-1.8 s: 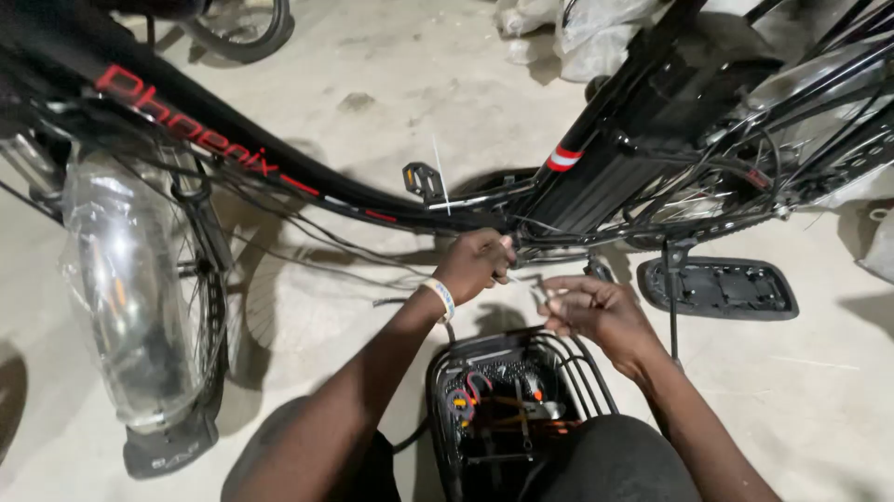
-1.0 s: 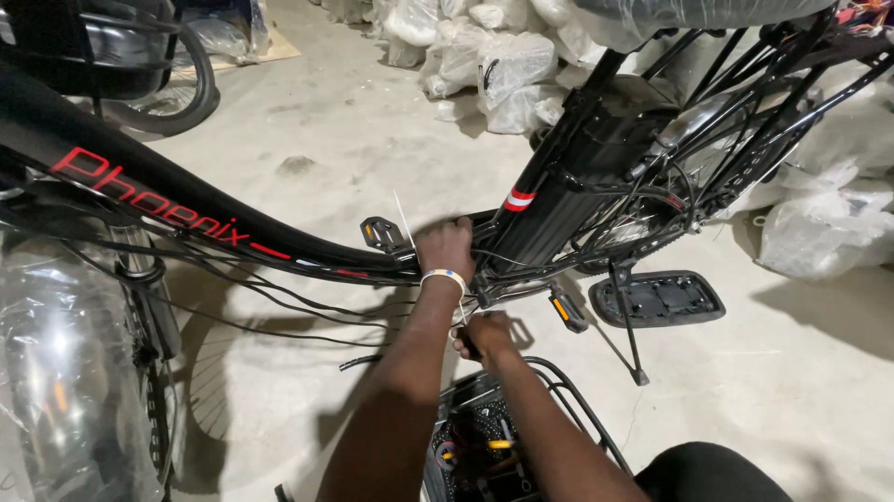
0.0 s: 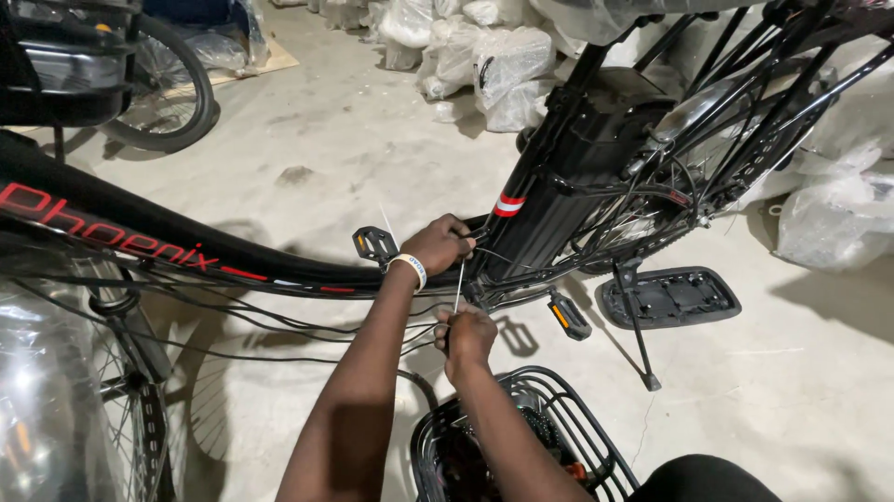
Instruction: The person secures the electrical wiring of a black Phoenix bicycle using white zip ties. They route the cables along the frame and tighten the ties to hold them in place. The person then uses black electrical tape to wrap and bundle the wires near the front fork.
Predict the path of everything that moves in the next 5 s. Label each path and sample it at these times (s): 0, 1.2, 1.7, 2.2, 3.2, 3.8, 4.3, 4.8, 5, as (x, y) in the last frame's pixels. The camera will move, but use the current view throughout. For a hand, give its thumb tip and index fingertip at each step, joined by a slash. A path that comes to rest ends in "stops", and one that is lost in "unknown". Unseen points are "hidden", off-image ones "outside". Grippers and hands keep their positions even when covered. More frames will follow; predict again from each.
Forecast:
white zip tie: (460, 283) (490, 233) (488, 237) (488, 238) (483, 239) (489, 241) (487, 247) (483, 246) (485, 235)
left hand: (473, 249)/(467, 238) (476, 223)/(475, 232) (477, 224)/(473, 229) (474, 224)/(473, 230) (475, 225)/(474, 231) (481, 233)/(475, 232) (476, 236)/(479, 230) (471, 248)/(468, 231) (474, 245)/(466, 231)
right hand: (461, 317)/(459, 305) (496, 245)/(494, 236) (503, 250)/(510, 243) (497, 251)/(501, 245) (485, 250)/(490, 247) (485, 249)/(494, 248) (500, 255)/(496, 261) (494, 271)/(486, 285) (502, 246)/(500, 256)

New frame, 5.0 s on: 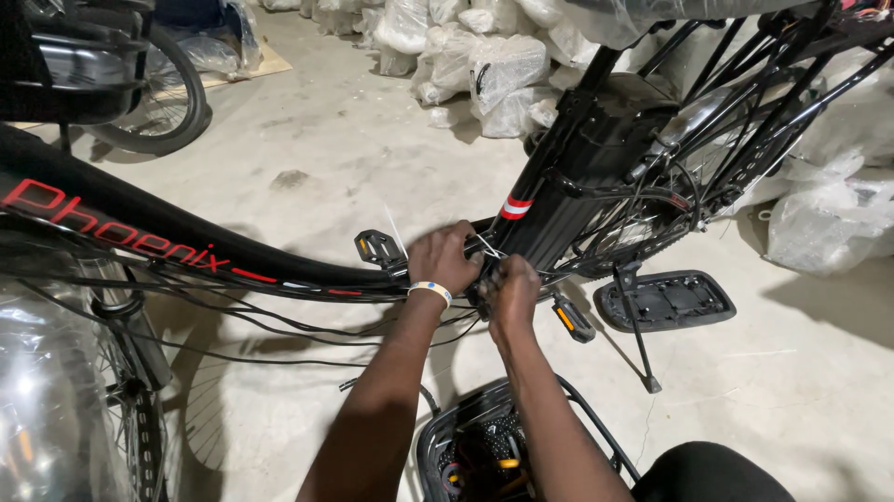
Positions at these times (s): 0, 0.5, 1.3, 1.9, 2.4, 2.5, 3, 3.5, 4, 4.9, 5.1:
left hand: (476, 256)/(468, 242) (459, 250)/(462, 244) (471, 259)/(464, 221) (475, 261)/(486, 229) (475, 261)/(478, 237) (475, 261)/(476, 237) (481, 254)/(470, 241) (482, 253)/(470, 236) (481, 256)/(469, 242) (465, 265)/(464, 235) (468, 270)/(463, 238)
right hand: (504, 257)/(503, 266) (493, 229)/(497, 242) (484, 254)/(487, 260) (510, 236)/(498, 251) (492, 276)/(484, 278) (490, 279)/(481, 281) (503, 279)/(487, 285) (506, 286)/(496, 292) (509, 277)/(496, 283) (494, 272)/(496, 271) (492, 274)/(495, 280)

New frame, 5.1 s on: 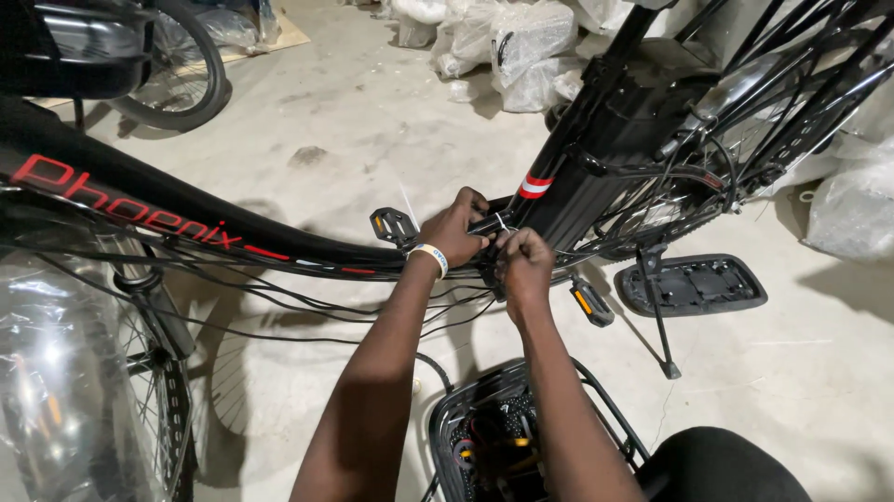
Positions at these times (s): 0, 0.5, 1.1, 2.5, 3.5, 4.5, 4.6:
black spiral cable wrap: (440, 371) (440, 371) (406, 493) (428, 292) (409, 324) (373, 331) (374, 333)
bunch of black cables: (327, 310) (327, 310) (327, 310) (303, 290) (326, 276) (341, 274) (341, 274)
left hand: (484, 243)/(479, 210) (465, 246)/(461, 220) (184, 258)/(97, 299) (302, 279)/(307, 273) (351, 251)/(348, 248) (385, 267)/(381, 254) (383, 267)/(380, 253)
right hand: (508, 247)/(511, 252) (425, 322)/(433, 315) (344, 376)/(346, 365) (412, 219)/(407, 234) (398, 288)/(386, 289) (385, 248)/(386, 230) (386, 251)/(387, 233)

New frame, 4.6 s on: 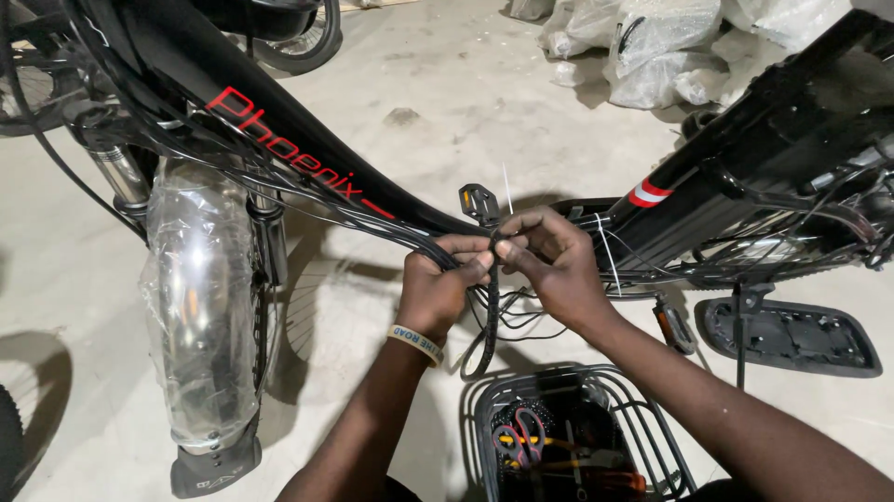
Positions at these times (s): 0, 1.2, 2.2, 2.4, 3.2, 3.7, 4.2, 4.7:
black spiral cable wrap: (490, 332) (484, 338) (465, 361) (470, 362) (460, 324) (493, 320) (481, 321) (472, 317)
bunch of black cables: (441, 257) (437, 256) (415, 286) (405, 302) (412, 342) (415, 370) (419, 370) (414, 362)
left hand: (489, 260)/(486, 245) (469, 259)/(473, 256) (489, 319)/(484, 289) (481, 329)/(465, 306) (575, 316)/(571, 315) (580, 345)/(585, 351) (608, 348)/(604, 355) (579, 338)/(573, 340)
right hand: (501, 247)/(504, 229) (497, 260)/(508, 254) (531, 288)/(502, 311) (542, 284)/(523, 305) (523, 330)/(511, 333) (639, 325)/(628, 318) (628, 340)/(624, 326) (608, 341)/(589, 336)

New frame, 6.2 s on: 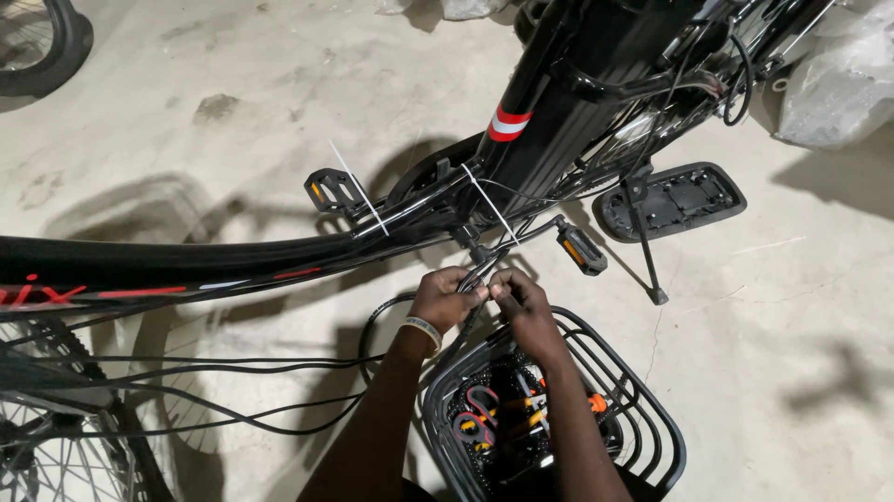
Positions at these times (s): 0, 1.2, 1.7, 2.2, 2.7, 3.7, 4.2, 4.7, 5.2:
black spiral cable wrap: (369, 321) (367, 299) (373, 290) stops
bunch of black cables: (349, 381) (355, 374) (357, 368) (357, 369) (355, 366) (353, 363) (350, 364) (342, 366) (340, 359)
left hand: (484, 292)/(483, 282) (471, 282)/(472, 279) (472, 287)/(472, 276) (468, 283)/(470, 274) (472, 285)/(474, 275) (461, 281)/(467, 276) (471, 282)/(471, 275) (460, 271)/(468, 275) (461, 284)/(467, 284)
right hand: (495, 288)/(489, 291) (483, 281)/(484, 296) (488, 294)/(478, 298) (485, 321)/(482, 298) (486, 320)/(481, 299) (461, 328)/(464, 303) (484, 301)/(475, 302) (483, 292)/(474, 290) (486, 291)/(478, 288)

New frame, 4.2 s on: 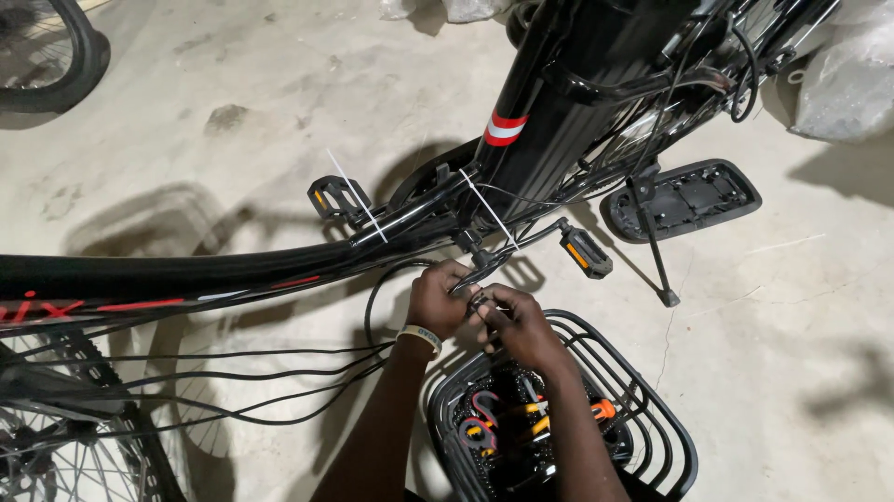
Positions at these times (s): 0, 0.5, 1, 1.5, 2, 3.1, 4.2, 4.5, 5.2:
black spiral cable wrap: (373, 294) (376, 297) (374, 293) (374, 294) (381, 288) (397, 281) (399, 278) (398, 278) (384, 287)
bunch of black cables: (353, 372) (346, 375) (344, 368) (340, 377) (334, 389) (346, 388) (357, 379) (358, 377) (358, 366)
left hand: (472, 289)/(473, 282) (462, 278)/(470, 282) (464, 291)/(470, 291) (461, 291)/(466, 293) (466, 298)/(474, 296) (471, 303)/(485, 297) (488, 291)/(487, 282) (485, 290)/(492, 281) (473, 295)/(485, 292)
right hand: (485, 308)/(476, 309) (485, 298)/(476, 297) (488, 297)/(479, 295) (490, 301)/(481, 299) (490, 292)/(479, 288) (498, 292)/(492, 291) (496, 297)/(490, 282) (494, 301)/(505, 273) (486, 313)/(493, 294)

